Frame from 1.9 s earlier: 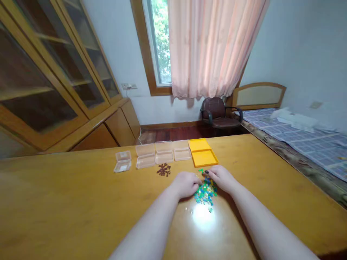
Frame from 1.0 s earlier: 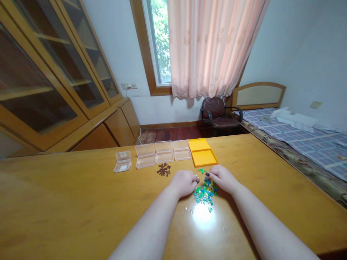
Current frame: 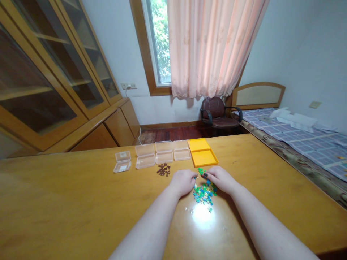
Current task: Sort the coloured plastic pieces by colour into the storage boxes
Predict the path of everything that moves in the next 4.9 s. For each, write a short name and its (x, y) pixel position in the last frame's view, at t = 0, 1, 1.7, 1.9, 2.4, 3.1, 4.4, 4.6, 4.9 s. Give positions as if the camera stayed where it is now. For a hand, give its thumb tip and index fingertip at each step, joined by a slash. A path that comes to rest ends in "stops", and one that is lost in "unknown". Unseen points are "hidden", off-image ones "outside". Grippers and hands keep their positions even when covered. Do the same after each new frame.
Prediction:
left hand: (193, 179)/(198, 176) (197, 184)/(202, 184) (198, 188)/(204, 189) (197, 184)/(202, 185) (196, 181)/(201, 180) (198, 189)/(206, 190) (194, 180)/(198, 179) (194, 178)/(196, 180) (196, 181)/(200, 181)
right hand: (204, 174)/(210, 183) (207, 171)/(208, 180) (206, 172)/(206, 180) (205, 175)/(207, 182) (208, 188)/(205, 187) (209, 168)/(209, 175) (206, 173)/(211, 182) (205, 174)/(206, 181) (204, 174)/(208, 182)

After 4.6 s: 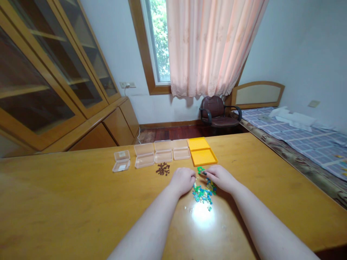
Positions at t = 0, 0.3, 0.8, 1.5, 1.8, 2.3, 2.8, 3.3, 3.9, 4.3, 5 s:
left hand: (193, 177)/(195, 179) (196, 180)/(200, 180) (195, 179)/(199, 180) (192, 176)/(194, 176) (192, 174)/(196, 171) (196, 179)/(196, 180) (195, 177)/(193, 178) stops
right hand: (204, 173)/(205, 180) (204, 173)/(207, 181) (202, 178)/(209, 186) (200, 186)/(211, 192) (201, 183)/(200, 182) (202, 179)/(202, 181) (197, 189)/(196, 191) (198, 189)/(195, 191) (203, 175)/(202, 176) (196, 191)/(194, 191) (202, 178)/(201, 179)

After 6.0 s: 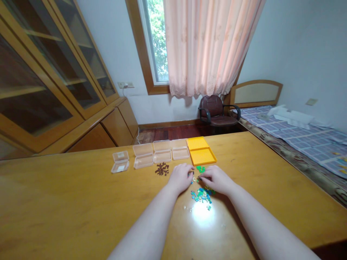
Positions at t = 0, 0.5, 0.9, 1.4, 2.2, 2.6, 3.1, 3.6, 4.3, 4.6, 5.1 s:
mixed coloured plastic pieces: (202, 195) (202, 196) (202, 196) (204, 194) (204, 194) (204, 194) (206, 193) (205, 194) (205, 194) (205, 194) (209, 193)
left hand: (192, 173)/(194, 172) (193, 175)/(194, 174) (193, 176)/(195, 174) (194, 176)/(194, 174) (195, 180)/(203, 177) (197, 180)/(203, 178) (201, 190)/(208, 182) (198, 179)/(202, 178) (196, 177)/(199, 176) (196, 179)/(201, 178) (206, 190)/(209, 183)
right hand: (201, 179)/(201, 183) (201, 183)/(198, 183) (201, 186)/(198, 189) (201, 177)/(202, 181) (211, 171)/(215, 178) (210, 172)/(215, 181) (212, 172)/(217, 180) (208, 177)/(217, 185) (207, 173)/(213, 182) (212, 169)/(216, 178) (216, 176)/(220, 179)

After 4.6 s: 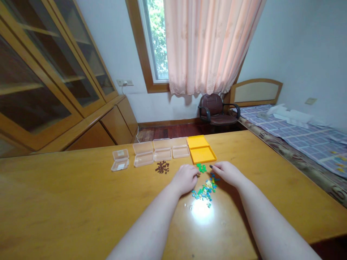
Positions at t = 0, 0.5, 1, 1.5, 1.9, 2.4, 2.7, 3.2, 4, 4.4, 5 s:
left hand: (196, 176)/(201, 176) (206, 188)/(209, 181) (206, 185)/(210, 180) (205, 186)/(209, 182) (202, 180)/(205, 178) (201, 180)/(200, 177) (200, 179)/(200, 178) (197, 177)/(197, 178) (203, 183)/(199, 185) (203, 183)/(199, 185) (206, 190)/(208, 187)
right hand: (211, 167)/(216, 176) (215, 174)/(220, 177) (214, 173)/(216, 175) (212, 172)/(217, 177) (210, 173)/(215, 179) (207, 178)/(205, 178) (205, 178)/(204, 179) (210, 176)/(210, 177) (216, 165)/(214, 169) (214, 176)/(216, 181) (215, 178)/(215, 177)

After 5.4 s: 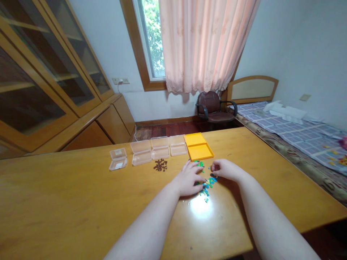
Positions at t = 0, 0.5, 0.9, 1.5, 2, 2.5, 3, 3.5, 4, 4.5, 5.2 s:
left hand: (204, 188)/(207, 183) (204, 190)/(209, 185) (204, 189)/(208, 182) (202, 182)/(205, 172) (202, 181)/(204, 171) (201, 182)/(203, 172) (201, 181)/(203, 171) (202, 181)/(204, 172) (208, 193)/(210, 180) (202, 180)/(204, 173) (201, 180)/(203, 169)
right hand: (213, 175)/(213, 173) (214, 175)/(213, 172) (212, 176)/(211, 174) (210, 175)/(211, 174) (209, 168)/(213, 171) (209, 169)/(213, 169) (209, 179)/(213, 175) (212, 177)/(217, 174) (214, 176)/(217, 173) (209, 171)/(214, 170) (207, 165)/(210, 171)

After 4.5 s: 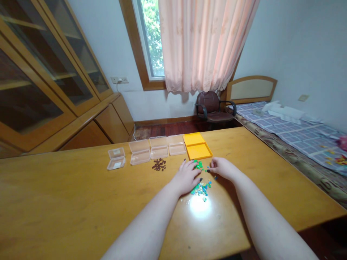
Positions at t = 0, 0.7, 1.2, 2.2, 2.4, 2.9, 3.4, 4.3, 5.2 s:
left hand: (201, 180)/(202, 173) (200, 180)/(201, 169) (199, 177)/(200, 167) (198, 175)/(201, 168) (195, 173)/(201, 169) (194, 173)/(200, 169) (197, 177)/(204, 177) stops
right hand: (208, 170)/(212, 169) (206, 165)/(209, 171) (207, 168)/(207, 172) (211, 163)/(211, 171) (211, 166)/(213, 174) (207, 169)/(206, 173) (209, 171)/(211, 173) (210, 178)/(212, 176) (208, 173)/(212, 173)

